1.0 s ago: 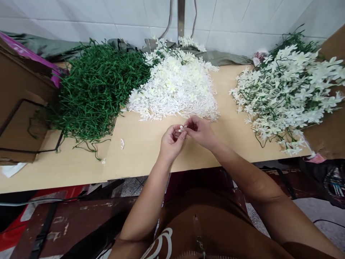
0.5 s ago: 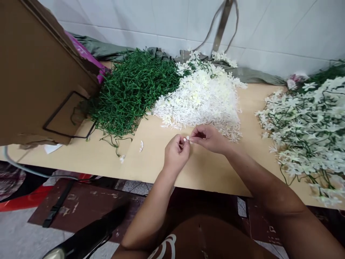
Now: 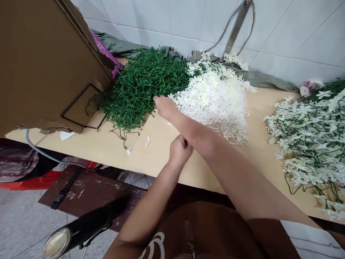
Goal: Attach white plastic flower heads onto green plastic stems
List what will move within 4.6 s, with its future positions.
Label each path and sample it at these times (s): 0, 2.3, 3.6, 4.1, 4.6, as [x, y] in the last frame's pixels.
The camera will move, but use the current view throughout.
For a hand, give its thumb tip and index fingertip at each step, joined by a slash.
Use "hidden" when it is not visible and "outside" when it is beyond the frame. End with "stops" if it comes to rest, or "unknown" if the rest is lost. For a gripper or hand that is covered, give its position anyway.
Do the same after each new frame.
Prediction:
white plastic flower head: hidden [219, 145] [228, 148] [224, 148] [223, 150]
right hand: [154, 107]/[155, 102] [221, 147]/[224, 147] [227, 147]/[229, 147] [223, 148]/[226, 148] [223, 150]/[225, 150]

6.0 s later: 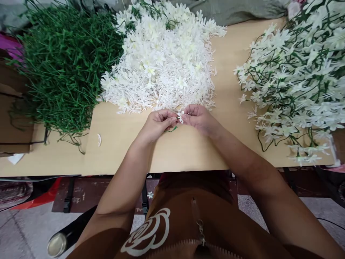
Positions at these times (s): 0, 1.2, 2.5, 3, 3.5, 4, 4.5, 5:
white plastic flower head: [181, 117] [179, 122] [177, 122] [176, 120] [181, 118] [185, 129] [187, 134] [187, 134]
green plastic stem: [171, 129] [171, 133] [171, 135] [169, 134] [171, 115] [174, 129] [170, 133] [170, 130]
white plastic flower head: hidden hidden hidden hidden hidden hidden [174, 103] [179, 90]
left hand: [183, 119]/[176, 120] [179, 124]/[173, 124] [181, 121]/[174, 125] [181, 119]/[171, 126] [171, 121]/[172, 119] [181, 123]/[181, 126] [175, 116]/[176, 122] [176, 95]/[173, 90]
right hand: [180, 116]/[184, 116] [174, 124]/[182, 121] [170, 126]/[180, 121] [168, 125]/[179, 120] [176, 119]/[187, 119] [187, 118]/[192, 122] [175, 98]/[173, 99] [181, 92]/[185, 90]

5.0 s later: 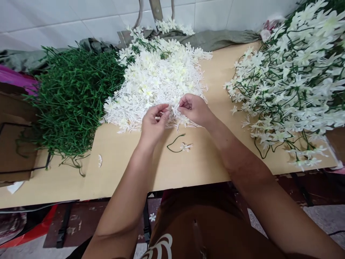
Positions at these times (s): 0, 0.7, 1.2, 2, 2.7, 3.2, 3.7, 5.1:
white plastic flower head: [187, 147] [187, 147] [187, 147] [187, 147] [187, 147] [187, 147] [187, 147] [163, 126]
green plastic stem: [170, 146] [170, 146] [170, 146] [170, 146] [170, 146] [170, 146] [170, 146] [161, 126]
white plastic flower head: [175, 109] [177, 105] [181, 100] [172, 106] [173, 108] [172, 110] [172, 109] [172, 116]
left hand: [172, 113]/[169, 109] [173, 110]/[173, 105] [177, 103]/[177, 102] [173, 104]/[169, 105] [175, 107]/[171, 106] [175, 109]/[171, 108] [177, 109]/[171, 111] [171, 119]/[167, 120]
right hand: [177, 110]/[180, 108] [178, 103]/[184, 103] [183, 97]/[184, 97] [178, 107]/[179, 108] [179, 108]/[180, 111] [176, 109]/[176, 112] [170, 109]/[173, 106] [170, 118]/[174, 114]

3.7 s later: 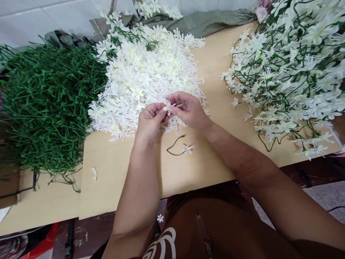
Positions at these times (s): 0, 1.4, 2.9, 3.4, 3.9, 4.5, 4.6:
white plastic flower head: [189, 148] [160, 128] [166, 125] [169, 124] [168, 122] [169, 126] [169, 127]
green plastic stem: [170, 149] [157, 129] [160, 130] [162, 129] stops
white plastic flower head: [168, 108] [169, 116] [168, 116] [169, 115] [169, 112] [169, 117] [169, 118]
left hand: [173, 107]/[167, 110] [168, 119]/[163, 120] [168, 119]/[162, 120] [170, 117]/[164, 118] [172, 114]/[165, 117] [176, 118]/[165, 121] [177, 119]/[165, 121]
right hand: [166, 109]/[168, 104] [167, 120]/[171, 114] [162, 120]/[172, 114] [164, 118]/[173, 113] [165, 118]/[174, 112] [167, 122]/[174, 116] [167, 122]/[174, 116]

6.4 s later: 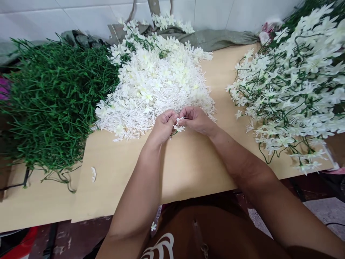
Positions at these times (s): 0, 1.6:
right hand: [175, 127]/[181, 119] [163, 64]/[163, 66]

